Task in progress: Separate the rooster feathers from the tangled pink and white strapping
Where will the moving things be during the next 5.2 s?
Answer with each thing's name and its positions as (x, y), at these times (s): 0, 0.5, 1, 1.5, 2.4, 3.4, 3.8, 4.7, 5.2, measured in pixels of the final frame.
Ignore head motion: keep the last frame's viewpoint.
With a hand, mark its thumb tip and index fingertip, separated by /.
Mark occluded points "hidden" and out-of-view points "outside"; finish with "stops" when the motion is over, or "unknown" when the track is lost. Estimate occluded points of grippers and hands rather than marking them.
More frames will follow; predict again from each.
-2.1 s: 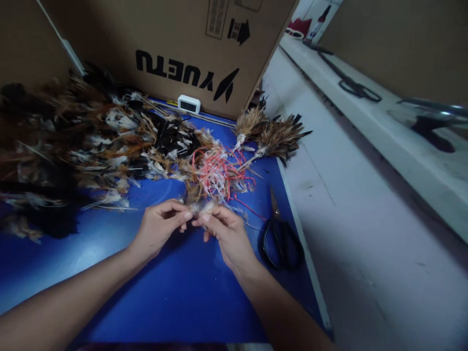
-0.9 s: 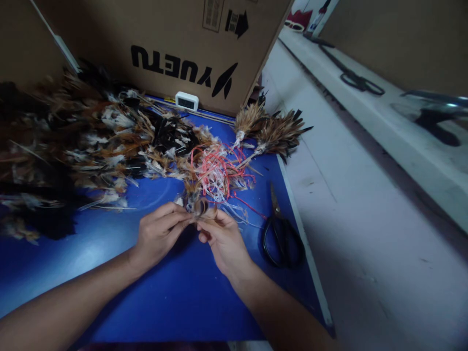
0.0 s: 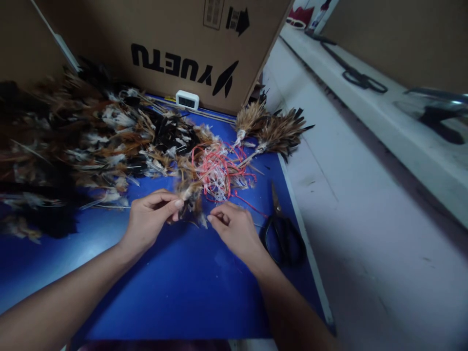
small bunch of brown feathers: (189, 192) (187, 191) (194, 199) (199, 209) (198, 210) (180, 184) (174, 179) (193, 199) (195, 202)
brown feather with pale down: (200, 216) (201, 214) (223, 199) (217, 214) (213, 214) hidden hidden hidden hidden
left hand: (182, 202)/(181, 205) (185, 202)/(181, 204) (195, 211)/(192, 216) (200, 219)/(198, 222) (200, 221)/(198, 222) (183, 198)/(178, 201) (179, 194)/(174, 196) (196, 214)/(193, 220) (199, 217)/(193, 223)
right hand: (212, 216)/(210, 218) (208, 219)/(207, 224) (211, 211)/(216, 201) (205, 214)/(206, 213) (200, 217)/(203, 217) (223, 204)/(217, 201) (195, 225)/(197, 228) (219, 213)/(203, 210) (219, 214)/(204, 213)

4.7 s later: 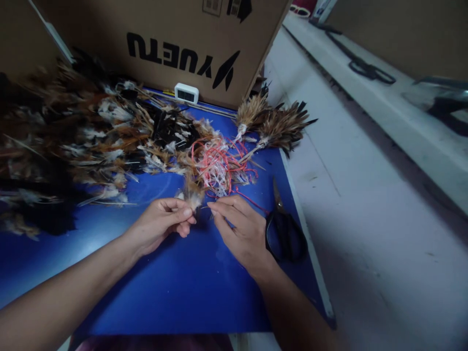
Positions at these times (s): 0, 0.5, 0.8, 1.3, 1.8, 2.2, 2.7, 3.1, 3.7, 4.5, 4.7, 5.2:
small bunch of brown feathers: (193, 195) (195, 198) (195, 198) (196, 199) (197, 201) (196, 199) (185, 183) (184, 182) (186, 184) (201, 209) (203, 211) (191, 195)
left hand: (197, 210)/(193, 217) (199, 213)/(194, 219) (199, 215)/(194, 220) (199, 215)/(194, 220) (201, 217)/(196, 222) (200, 214)/(195, 220) (188, 198)/(185, 205) (187, 197)/(184, 204) (188, 198)/(184, 205) (201, 218)/(197, 224) (203, 221)/(200, 226) (195, 216)/(195, 222)
right hand: (220, 209)/(203, 206) (220, 210)/(204, 209) (220, 209)/(206, 209) (217, 211)/(204, 211) (214, 215)/(201, 213) (208, 214)/(211, 203) (203, 214)/(205, 213) (206, 217)/(205, 219) (207, 220)/(211, 221) (213, 227)/(223, 233) (212, 222)/(221, 230) (197, 228)/(197, 217)

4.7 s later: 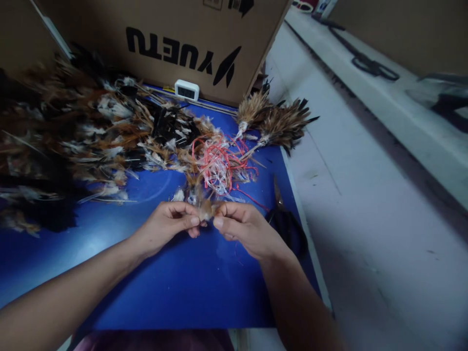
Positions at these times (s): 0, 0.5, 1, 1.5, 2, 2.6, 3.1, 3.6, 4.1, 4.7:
small bunch of brown feathers: (204, 208) (192, 192) (193, 191) (189, 185) (189, 184) (195, 194) (197, 199) (196, 201) (196, 201) (191, 187)
reddish-brown feather: hidden hidden hidden (206, 203) (214, 196) (212, 200) (215, 203) (214, 203) (213, 204) hidden
left hand: (203, 218)/(201, 223) (196, 213)/(196, 219) (197, 211)/(196, 218) (192, 202)/(192, 208) (192, 202)/(189, 210) (200, 213)/(196, 222) (203, 218)/(198, 226) (203, 219)/(198, 227) (203, 219)/(199, 226) (188, 201)/(188, 206)
right hand: (213, 219)/(221, 227) (198, 225)/(197, 214) (199, 220)/(199, 213) (211, 207)/(210, 205) (211, 204)/(211, 206) (209, 206)/(210, 207) (206, 212)/(208, 211) (204, 214)/(206, 212) (203, 215)/(205, 214) (204, 211)/(205, 209)

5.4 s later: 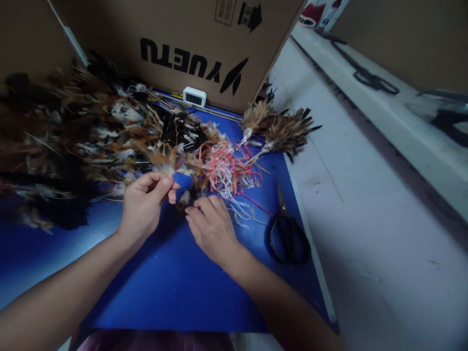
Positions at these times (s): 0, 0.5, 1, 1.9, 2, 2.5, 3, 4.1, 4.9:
small bunch of brown feathers: (165, 164) (169, 163) (184, 172) (191, 179) (194, 181) (201, 193) (204, 197) (207, 202) (206, 197)
left hand: (175, 179)/(172, 184) (177, 181)/(174, 186) (187, 189)/(183, 194) (193, 193)/(189, 199) (194, 195)/(192, 201) (201, 203)/(198, 210) (199, 205)/(198, 211) (201, 212)/(202, 218) (199, 207)/(199, 213)
right hand: (188, 216)/(186, 212) (198, 207)/(198, 214) (225, 210)/(225, 219) (225, 216)/(223, 220) (224, 216)/(223, 217) (223, 226)/(218, 219) (225, 213)/(223, 211) (214, 213)/(214, 210) (217, 212)/(218, 209)

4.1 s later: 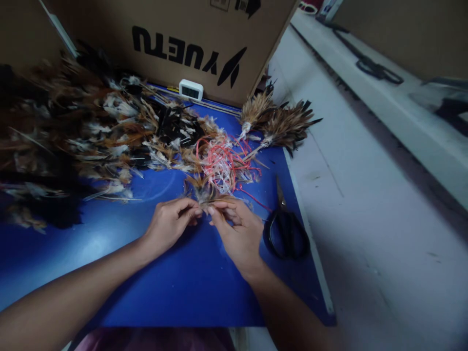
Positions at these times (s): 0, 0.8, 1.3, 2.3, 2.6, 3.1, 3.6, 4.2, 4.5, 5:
small bunch of brown feathers: (205, 198) (204, 193) (209, 207) (185, 174) (191, 178) (188, 174) (176, 166) (189, 174) (198, 186) (202, 191)
left hand: (199, 209)/(200, 215) (197, 203)/(197, 209) (198, 209)/(198, 217) (186, 189)/(181, 193) (191, 193)/(188, 199) (190, 191)/(186, 196) (184, 185)/(179, 188) (188, 189)/(187, 194) (191, 195)/(190, 201) (191, 203)/(195, 205)
right hand: (212, 209)/(212, 206) (214, 209)/(216, 205) (202, 217)/(203, 218) (215, 204)/(213, 208) (221, 200)/(221, 205) (224, 198)/(227, 195) (184, 218)/(180, 215) (203, 210)/(197, 211) (211, 208)/(199, 204) (213, 207)/(208, 209)

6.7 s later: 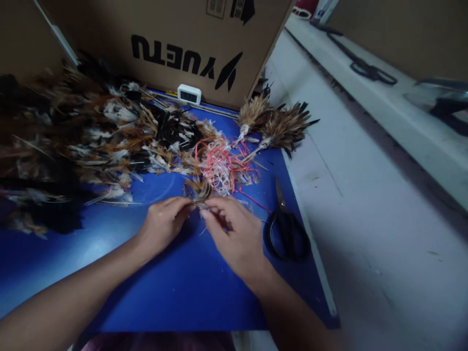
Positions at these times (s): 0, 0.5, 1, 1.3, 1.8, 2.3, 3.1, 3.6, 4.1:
small bunch of brown feathers: (200, 194) (195, 188) (153, 155) (152, 156) (168, 163) (194, 198) (205, 215) (205, 216) (205, 219)
slender brown feather: hidden hidden (181, 204) (185, 202) (192, 197) (205, 200) hidden hidden hidden
left hand: (191, 207)/(194, 208) (187, 197)/(186, 202) (161, 171)/(154, 176) (160, 170)/(155, 174) (170, 178)/(169, 183) (181, 195)/(183, 204) (186, 209)/(192, 211) (186, 210)/(195, 213) (189, 212)/(194, 213)
right hand: (211, 210)/(208, 205) (246, 186)/(243, 184) (200, 205)/(192, 205) (178, 202)/(180, 205) (194, 204)/(191, 202) (215, 204)/(210, 206) (212, 214)/(207, 219) (213, 216)/(206, 220) (208, 220)/(204, 222)

